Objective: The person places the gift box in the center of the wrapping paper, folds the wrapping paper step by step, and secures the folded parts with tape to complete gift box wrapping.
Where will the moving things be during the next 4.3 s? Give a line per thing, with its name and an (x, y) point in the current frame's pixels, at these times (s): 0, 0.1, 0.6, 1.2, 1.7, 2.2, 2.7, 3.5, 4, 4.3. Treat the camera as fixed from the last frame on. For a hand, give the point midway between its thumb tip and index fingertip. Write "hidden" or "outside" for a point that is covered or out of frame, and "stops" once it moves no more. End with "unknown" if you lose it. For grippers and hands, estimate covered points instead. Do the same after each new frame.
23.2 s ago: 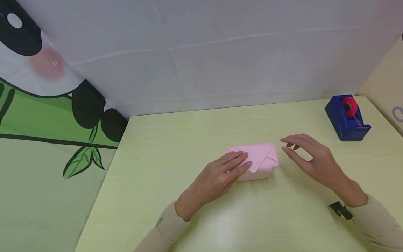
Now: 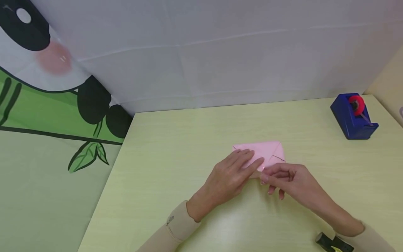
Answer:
small strip of clear tape: (261, 168) (262, 169) (265, 175) (270, 173) (272, 169) stops
left hand: (250, 165) (251, 166) (255, 164) (256, 163) (255, 162) (242, 163) (234, 161) (232, 163) (232, 161) (231, 160)
right hand: (256, 176) (257, 177) (255, 180) (259, 179) (267, 176) (273, 168) (270, 163) (269, 165) (271, 163) (272, 163)

